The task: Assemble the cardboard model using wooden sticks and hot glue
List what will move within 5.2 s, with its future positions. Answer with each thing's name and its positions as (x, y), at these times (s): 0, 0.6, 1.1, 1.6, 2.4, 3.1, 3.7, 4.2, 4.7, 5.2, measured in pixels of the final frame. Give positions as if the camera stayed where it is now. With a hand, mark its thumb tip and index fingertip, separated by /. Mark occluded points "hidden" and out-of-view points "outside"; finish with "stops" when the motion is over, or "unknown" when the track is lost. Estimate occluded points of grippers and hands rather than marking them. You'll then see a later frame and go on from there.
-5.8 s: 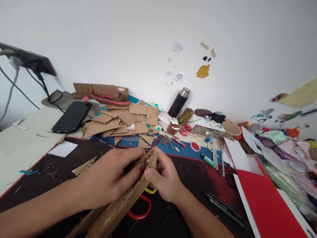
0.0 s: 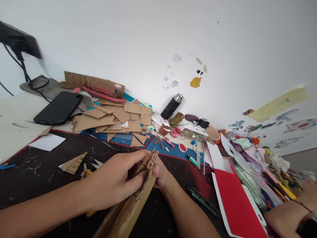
long brown cardboard model: (131, 204) (131, 204) (132, 203) (132, 203) (132, 204) (132, 203) (133, 203) (133, 203) (127, 198) (128, 197)
left hand: (147, 173)/(148, 175) (147, 173)/(150, 174) (146, 174)/(151, 175) (148, 174)/(151, 175) (148, 173)/(150, 174) (147, 174)/(153, 173) (148, 174)/(155, 171) (147, 174)/(153, 172) (149, 167)/(147, 172) (148, 165)/(147, 170)
right hand: (153, 169)/(132, 158) (153, 169)/(135, 161) (153, 169)/(134, 159) (153, 169)/(138, 161) (151, 168)/(137, 161) (154, 168)/(138, 160) (153, 167)/(134, 161) unknown

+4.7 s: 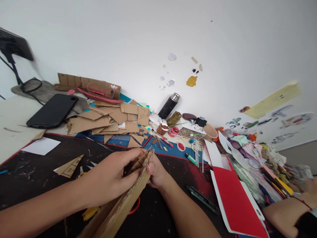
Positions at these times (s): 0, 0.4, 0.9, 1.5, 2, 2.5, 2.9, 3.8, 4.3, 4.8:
long brown cardboard model: (124, 200) (125, 198) (125, 196) (122, 191) (122, 188) (122, 184) (121, 185) (119, 187) stops
left hand: (146, 168)/(145, 172) (145, 166)/(145, 171) (145, 164)/(147, 162) (140, 160)/(135, 163) (137, 156)/(135, 156) (134, 152)/(135, 146) (132, 152)/(131, 146) (131, 154)/(126, 159) (133, 155)/(129, 161) (133, 154)/(133, 160)
right hand: (145, 167)/(131, 160) (149, 166)/(132, 162) (147, 159)/(138, 160) (146, 154)/(139, 156) (147, 146)/(143, 152) (145, 144)/(144, 151) (144, 144)/(144, 150) (138, 148)/(142, 155) (137, 149)/(141, 156) (140, 148)/(142, 154)

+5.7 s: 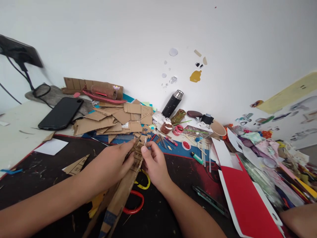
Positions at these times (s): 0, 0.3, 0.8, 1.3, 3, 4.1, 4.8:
long brown cardboard model: (122, 186) (125, 185) (128, 184) (128, 185) (121, 192) (103, 181) (100, 189)
left hand: (133, 151)/(138, 146) (139, 146)/(140, 145) stops
right hand: (142, 145)/(143, 151) (143, 146)/(144, 152) (139, 147)/(141, 154) (140, 146)/(142, 151) (137, 153)/(143, 157) (142, 144)/(144, 145) (136, 149)/(142, 150)

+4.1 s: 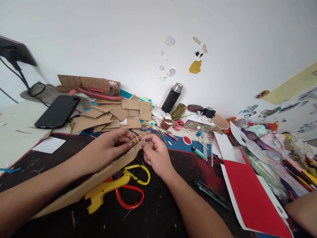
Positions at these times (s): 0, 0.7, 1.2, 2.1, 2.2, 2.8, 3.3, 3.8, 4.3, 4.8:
long brown cardboard model: (99, 178) (97, 186) (95, 187) (94, 187) (93, 189) (94, 189) (97, 186) (99, 187) stops
left hand: (139, 145)/(138, 143) (139, 146)/(134, 150) (138, 147)/(133, 152) unknown
right hand: (139, 140)/(142, 141) (134, 146)/(140, 146) (133, 148)/(139, 149) (132, 146)/(139, 149) (132, 147)/(139, 150) (136, 144)/(140, 149) (137, 142)/(141, 147) (138, 141)/(142, 146) (136, 142)/(140, 147) (135, 143)/(140, 147)

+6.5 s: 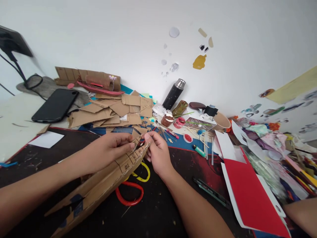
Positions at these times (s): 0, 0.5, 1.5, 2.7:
long brown cardboard model: (106, 180) (109, 181) (106, 182) (86, 137)
right hand: (144, 132)/(143, 139) (143, 134)/(142, 141) (142, 134)/(142, 140) (102, 195)/(101, 177)

